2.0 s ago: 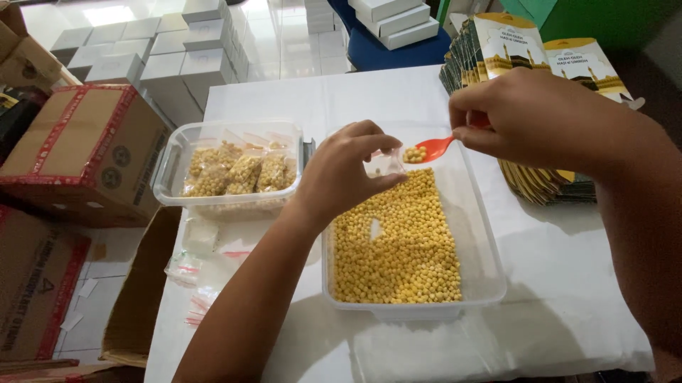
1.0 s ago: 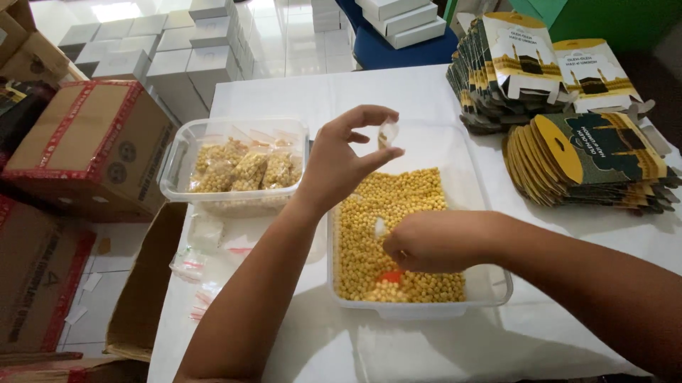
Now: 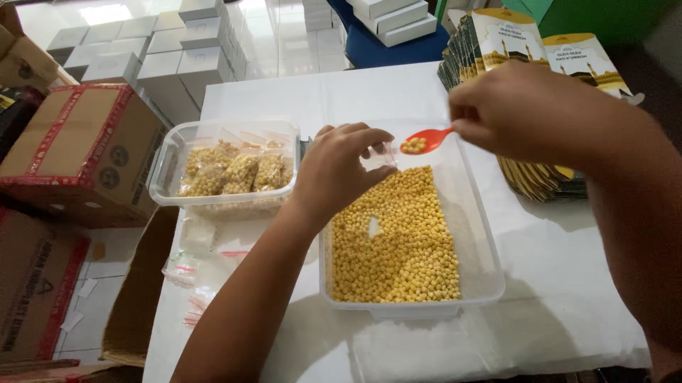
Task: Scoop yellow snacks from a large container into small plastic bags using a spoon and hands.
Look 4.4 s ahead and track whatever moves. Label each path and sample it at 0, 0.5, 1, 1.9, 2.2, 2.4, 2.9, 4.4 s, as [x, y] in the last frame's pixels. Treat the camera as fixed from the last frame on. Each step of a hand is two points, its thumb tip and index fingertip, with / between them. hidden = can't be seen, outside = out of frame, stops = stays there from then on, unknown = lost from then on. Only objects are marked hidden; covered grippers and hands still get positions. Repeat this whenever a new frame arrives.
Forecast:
red plastic spoon: [439, 135] [410, 183] [380, 266] [440, 146] [436, 143] [436, 144] [434, 144] [384, 247]
small clear zip bag: [378, 157] [373, 152] [375, 142] [383, 163] [382, 163] [382, 162] [380, 162] [380, 167]
left hand: [396, 172]/[392, 142] [387, 152]/[375, 128] [390, 139]/[379, 110] [396, 176]/[391, 150] [394, 177]/[389, 151] [395, 177]/[391, 152] [398, 177]/[391, 151] [396, 154]/[376, 152]
right hand: [462, 124]/[475, 132] [431, 161]/[438, 172] [386, 255]/[397, 261] [462, 141]/[466, 141] [458, 137]/[460, 141] [455, 137]/[460, 143] [452, 137]/[459, 144] [394, 144]/[396, 150]

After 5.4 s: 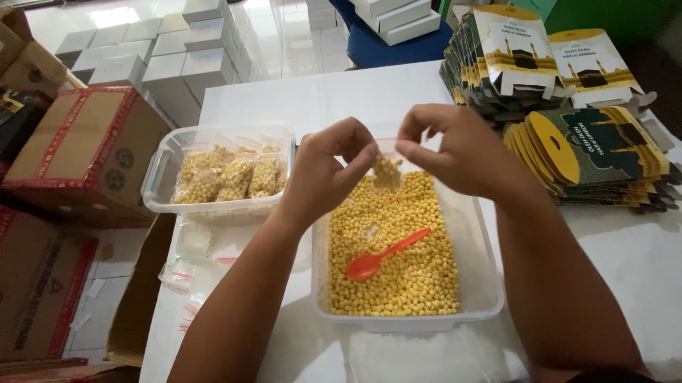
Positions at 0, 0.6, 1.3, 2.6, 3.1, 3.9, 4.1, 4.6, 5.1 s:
small clear zip bag: [387, 166] [288, 127] [259, 163] hidden hidden hidden hidden hidden hidden
small clear zip bag: hidden hidden hidden [349, 170] [391, 143] [392, 142] [403, 160] [389, 155] [398, 154]
left hand: [381, 147]/[375, 153] [284, 119]/[261, 65] [263, 152]/[262, 140] [348, 180]/[330, 188] [409, 152]/[401, 74] [409, 158]/[380, 166] [407, 155]/[398, 177] [383, 143]/[377, 163] [389, 143]/[382, 162]
right hand: [400, 144]/[404, 152] [386, 136]/[398, 145] [381, 152]/[394, 155] [382, 221]/[384, 190] [407, 144]/[418, 147] [383, 163]/[399, 170] [385, 176]/[400, 175] [388, 149]/[391, 159] [394, 147]/[404, 153]

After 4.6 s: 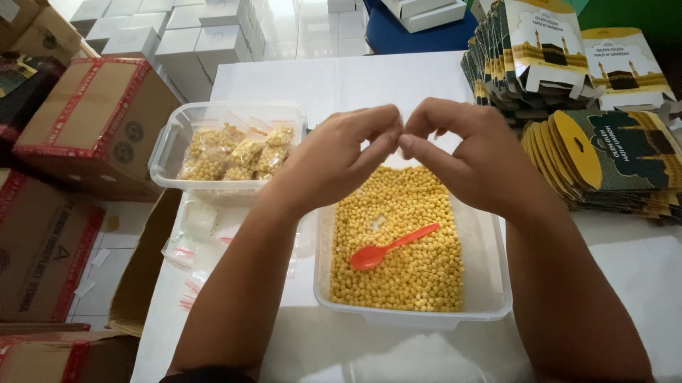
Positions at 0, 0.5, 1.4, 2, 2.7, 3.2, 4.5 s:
red plastic spoon: [389, 248] [389, 248] [389, 248] [389, 248] [392, 260] [403, 261] [467, 129]
small clear zip bag: [403, 147] [412, 146] [421, 141] [409, 140] [402, 132] [401, 127] [394, 150]
left hand: [398, 133]/[390, 154] [404, 134]/[394, 153] [429, 157]/[429, 123] [428, 153]/[424, 123] [413, 143]/[407, 117] [411, 144]/[405, 115] [416, 165]/[412, 133]
right hand: [403, 140]/[404, 151] [409, 138]/[419, 146] [425, 140]/[436, 160] [422, 134]/[439, 154] [400, 249]/[402, 249] [409, 251]/[410, 257] [490, 126]/[504, 133]

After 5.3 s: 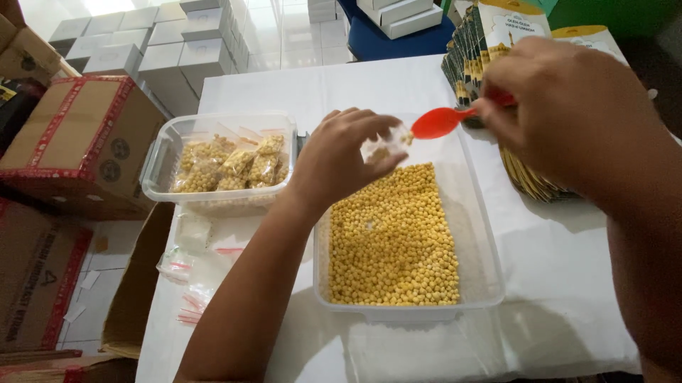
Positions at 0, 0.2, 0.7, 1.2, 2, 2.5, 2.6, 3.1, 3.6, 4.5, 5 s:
red plastic spoon: [459, 115] [445, 159] [400, 257] [454, 151] [452, 128] [456, 115] [451, 138] [402, 255] [463, 144] [403, 241] [397, 253]
small clear zip bag: [386, 146] [380, 128] [377, 114] [385, 141] [387, 155] [384, 145] [383, 133] [378, 126] [384, 138] [379, 134] [375, 134]
left hand: [404, 157]/[403, 130] [394, 129]/[378, 114] [390, 116]/[380, 95] [402, 154]/[392, 132] [406, 168]/[395, 144] [399, 144]/[392, 135] [396, 133]/[386, 120] [391, 117]/[385, 105] [405, 149]/[392, 128] [400, 154]/[384, 121] [399, 140]/[377, 103]
right hand: [481, 110]/[502, 106] [466, 140]/[479, 157] [403, 246]/[408, 250] [470, 143]/[480, 150] [467, 120]/[479, 124] [466, 111]/[486, 112] [466, 130]/[483, 136] [410, 236]/[417, 244] [478, 136]/[484, 143] [401, 227]/[407, 228] [388, 120]/[398, 123]

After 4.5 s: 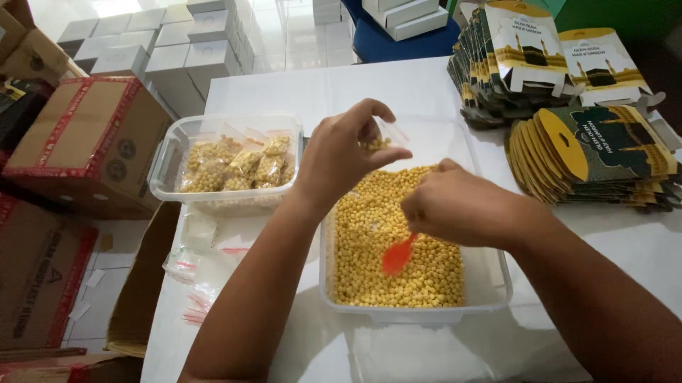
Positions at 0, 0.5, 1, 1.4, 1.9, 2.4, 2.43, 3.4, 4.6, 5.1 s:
small clear zip bag: [384, 137] [380, 137] [385, 142] [393, 148] [359, 119] [221, 156] [221, 156] [221, 156] hidden hidden
small clear zip bag: hidden hidden hidden hidden hidden hidden hidden [279, 261] [393, 126] [397, 135]
left hand: [404, 157]/[389, 124] [404, 143]/[382, 106] [387, 119]/[385, 120] [391, 122]/[388, 129] [366, 122]/[353, 88] [165, 140]/[163, 124] [175, 149]/[175, 139] [282, 274]/[284, 243] [385, 102]/[373, 100] [406, 145]/[376, 168]
right hand: [405, 230]/[411, 231] [393, 123]/[403, 126] [397, 116]/[400, 124] [391, 123]/[397, 131] [398, 118]/[401, 114] [390, 132]/[402, 136] [390, 132]/[402, 136] [394, 132]/[404, 134] [411, 123]/[404, 121] [391, 153]/[399, 165]

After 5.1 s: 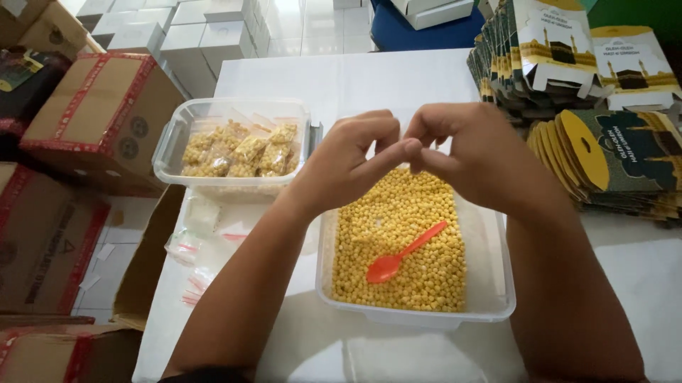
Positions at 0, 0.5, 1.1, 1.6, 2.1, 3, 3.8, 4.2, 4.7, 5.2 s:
red plastic spoon: [404, 253] [404, 253] [404, 253] [404, 253] [404, 253] [404, 253] [401, 257] [385, 254] [410, 220] [394, 251]
small clear zip bag: [405, 132] [394, 144] [395, 141] [404, 143] [405, 130] [412, 143] [397, 136] stops
left hand: [414, 144]/[382, 165] [400, 126]/[387, 150] [395, 123]/[390, 147] [400, 133]/[392, 140] [421, 147]/[423, 102] [421, 144]/[428, 122] [408, 145]/[404, 124] [408, 144]/[403, 121] [409, 150]/[408, 126] [408, 152]/[406, 124]
right hand: [398, 150]/[405, 163] [396, 140]/[391, 150] [392, 137]/[396, 145] [403, 140]/[409, 143] [414, 123]/[418, 140] [414, 136]/[435, 153] [401, 254]/[411, 252] [385, 249]/[391, 254] [421, 216]/[428, 222] [407, 244]/[415, 253]

